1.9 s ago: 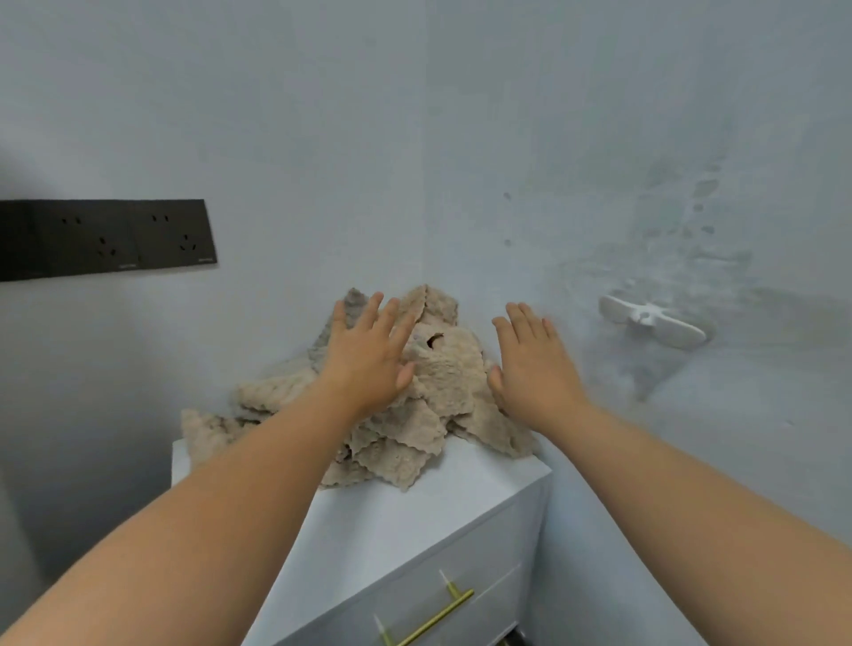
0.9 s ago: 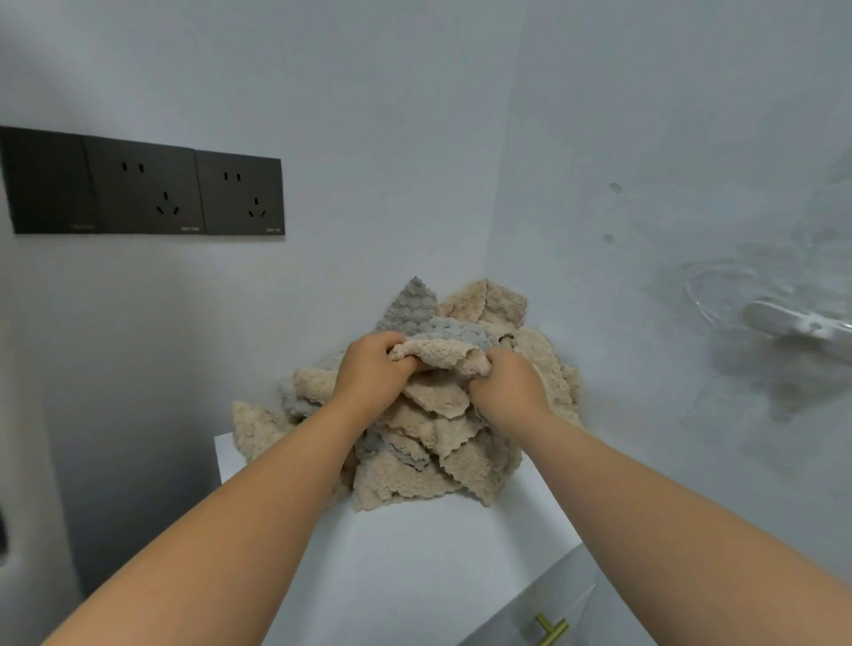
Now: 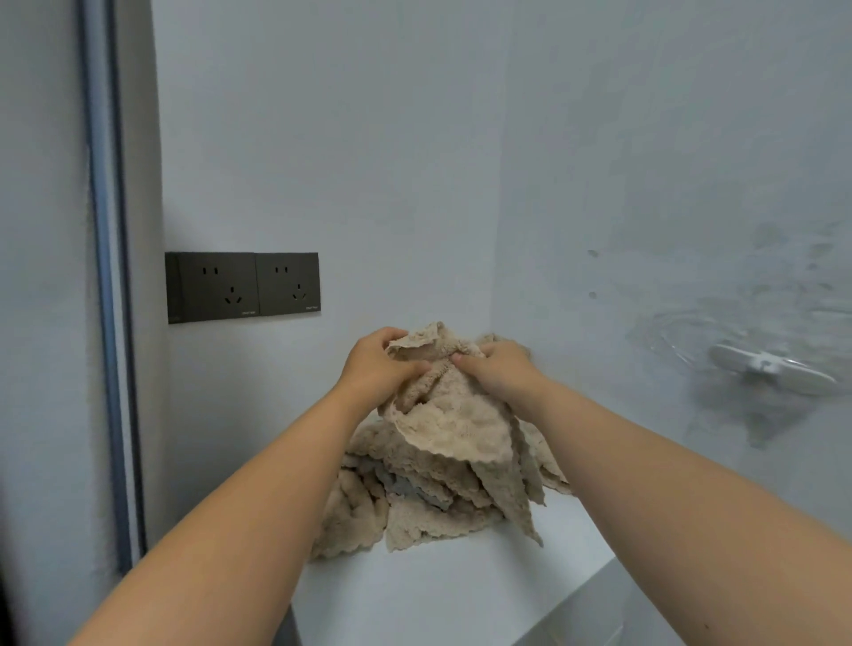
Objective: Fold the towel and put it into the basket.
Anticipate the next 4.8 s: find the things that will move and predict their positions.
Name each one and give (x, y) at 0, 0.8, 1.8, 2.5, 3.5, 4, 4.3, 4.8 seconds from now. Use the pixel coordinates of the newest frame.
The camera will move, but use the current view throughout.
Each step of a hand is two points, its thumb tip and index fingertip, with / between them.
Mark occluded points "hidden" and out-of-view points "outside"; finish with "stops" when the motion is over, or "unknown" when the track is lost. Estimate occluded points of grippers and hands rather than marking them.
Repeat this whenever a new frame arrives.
beige textured towel: (453, 413) (520, 420) (565, 357) (521, 267) (546, 516) (519, 392) (519, 364) (547, 469)
left hand: (430, 358)/(412, 334) (448, 310)/(460, 330) (466, 268)/(461, 283) (431, 197)/(430, 205) (463, 492)/(438, 500) (421, 350)/(431, 363) (428, 318)/(439, 320) (427, 347)/(431, 362)
right hand: (451, 354)/(468, 371) (520, 330)/(546, 353) (554, 310)/(584, 303) (608, 230)/(592, 234) (618, 498)/(622, 498) (576, 346)/(581, 358) (585, 294)/(589, 310) (576, 348)/(582, 355)

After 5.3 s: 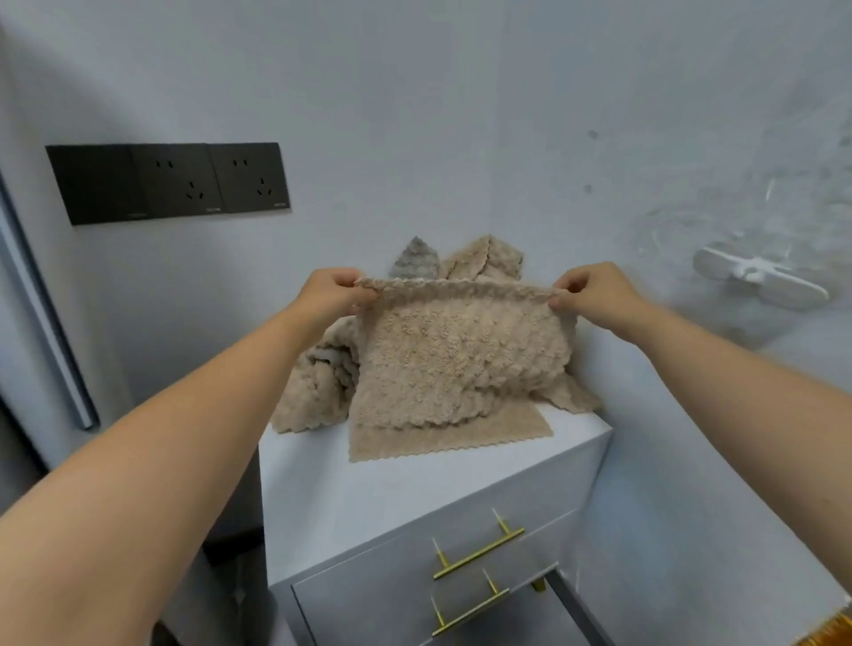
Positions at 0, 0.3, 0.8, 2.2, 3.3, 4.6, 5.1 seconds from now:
beige textured towel: (455, 366) (457, 375) (469, 278) (451, 301) (484, 260) (556, 266) (527, 296)
left hand: (373, 298)/(372, 297) (359, 315)/(360, 313) (355, 176)/(361, 183) (368, 264)/(370, 275) (502, 187)/(490, 177) (549, 189)/(530, 203) (507, 188)/(496, 209)
right hand: (549, 303)/(552, 303) (554, 317)/(560, 314) (555, 176)/(568, 186) (514, 251)/(523, 258) (504, 175)/(517, 159) (566, 157)/(601, 127) (567, 196)/(566, 198)

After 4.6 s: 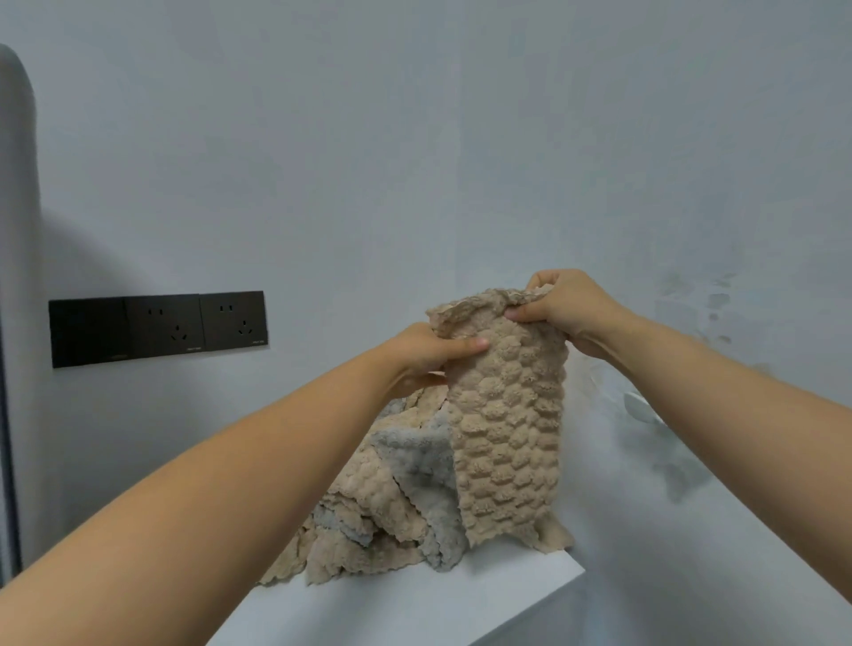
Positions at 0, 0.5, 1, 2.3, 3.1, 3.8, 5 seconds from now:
beige textured towel: (503, 413) (481, 439) (425, 438) (426, 538) (409, 540) stops
left hand: (490, 348)/(478, 355) (456, 344)/(450, 357) (401, 356)/(396, 356) (392, 567)/(364, 606) (370, 583)/(366, 587) (414, 600)/(406, 563) (376, 521)/(351, 564)
right hand: (504, 320)/(527, 302) (508, 350)/(507, 353) (467, 365)/(474, 370) (473, 591)/(473, 584) (462, 567)/(472, 573) (468, 619)/(444, 555) (445, 503)/(464, 526)

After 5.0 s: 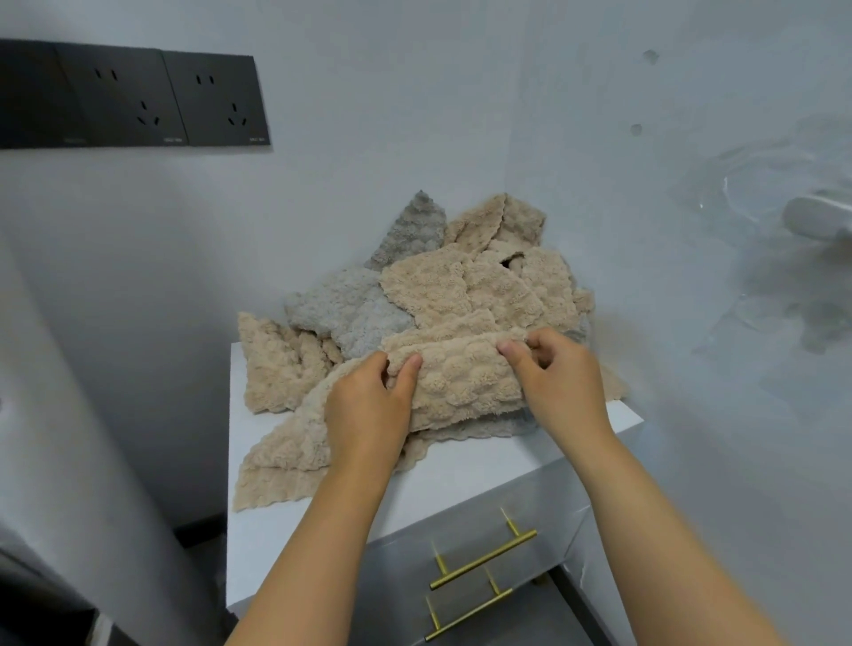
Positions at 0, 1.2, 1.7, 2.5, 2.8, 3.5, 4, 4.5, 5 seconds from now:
beige textured towel: (459, 373) (508, 215) (581, 222) (502, 418) (481, 425) (486, 452) (483, 454) (505, 432) (498, 436)
left hand: (415, 352)/(387, 393) (462, 101)/(457, 180) (516, 139)/(518, 206) (506, 308)/(495, 283) (465, 323)/(463, 316) (451, 368)/(468, 363) (481, 371)/(468, 349) (494, 346)/(481, 330) (474, 360)/(471, 346)
right hand: (499, 338)/(521, 364) (572, 105)/(567, 118) (626, 168)/(598, 125) (553, 292)/(552, 287) (524, 333)/(527, 319) (559, 382)/(546, 371) (530, 366)/(539, 353) (545, 334)/(545, 319) (543, 371)/(552, 353)

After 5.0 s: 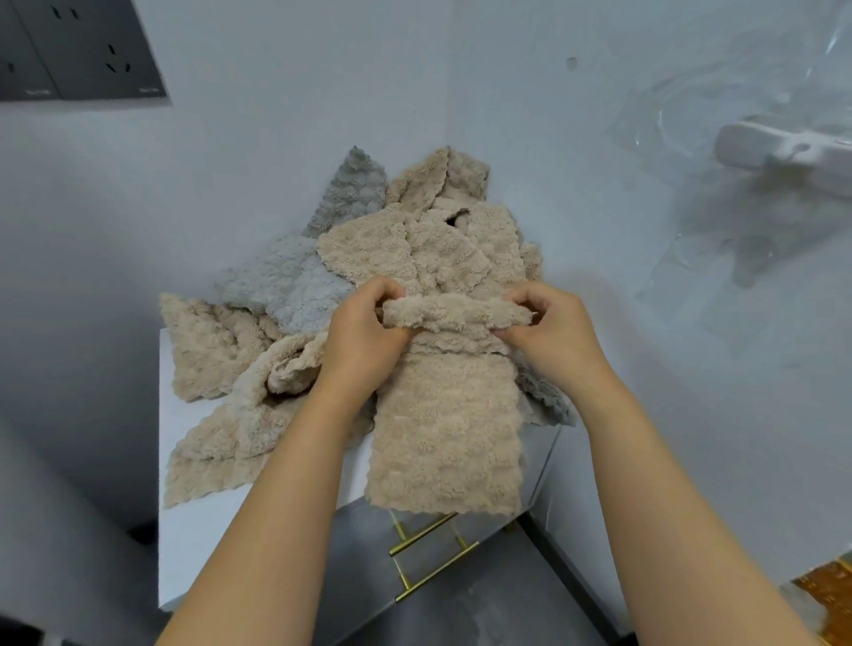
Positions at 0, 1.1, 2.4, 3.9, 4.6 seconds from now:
beige textured towel: (446, 400) (459, 416) (463, 379) (582, 340) (660, 514)
left hand: (417, 324)/(411, 309) (427, 381)/(408, 376) (443, 340)/(418, 362) (553, 359)/(570, 323) (645, 520)/(634, 494)
right hand: (489, 329)/(495, 310) (480, 386)/(485, 346) (518, 338)/(501, 355) (614, 337)/(618, 327) (730, 549)/(743, 544)

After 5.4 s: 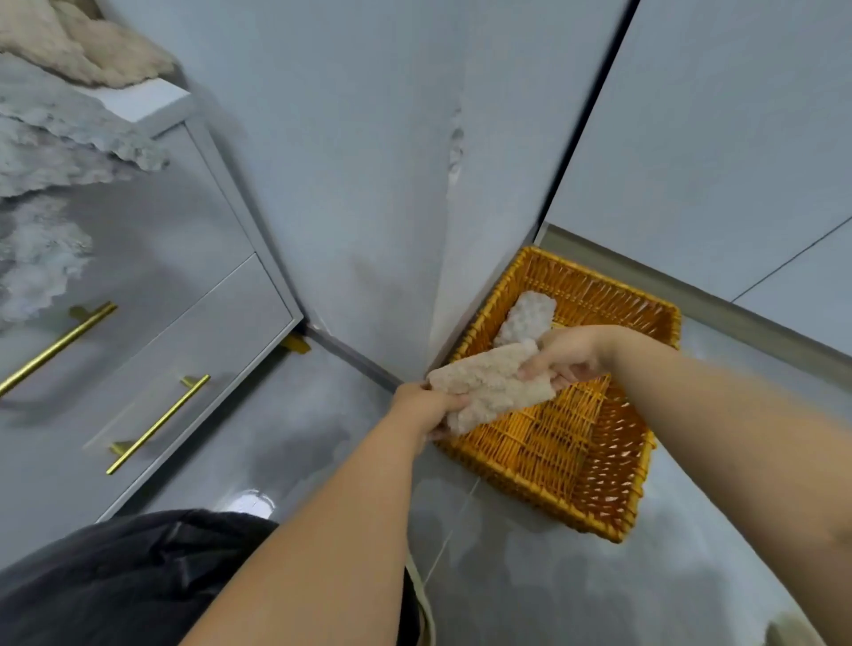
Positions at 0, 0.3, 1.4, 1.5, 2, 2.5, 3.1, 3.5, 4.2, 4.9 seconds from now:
beige textured towel: (493, 385) (500, 354) (495, 405) (497, 409) (543, 404) (530, 392) (535, 380) (537, 381) hidden hidden
orange wicker basket: (566, 393) (566, 393) (524, 436) (520, 456) (519, 451) (518, 444) (516, 446) (509, 450) (461, 467) (461, 467)
grey textured towel: (60, 166) (60, 166) (60, 166) (60, 166) (60, 166) (60, 166) (60, 166) (60, 166) (60, 166) (48, 201)
left hand: (471, 401)/(455, 390) (486, 372)/(471, 372) (398, 468)/(389, 448) (402, 476)/(387, 448) (423, 409)/(423, 408) (430, 397)/(429, 388) (428, 396)/(429, 389) (427, 381)/(424, 374) (101, 199)/(133, 186) outside
right hand: (517, 384)/(512, 376) (538, 310)/(508, 323) (501, 378)/(501, 380) (503, 383)/(504, 384) (559, 380)/(566, 381) (550, 361)/(568, 368) (510, 387)/(529, 367) (469, 384)/(473, 368) (244, 191)/(240, 153) outside

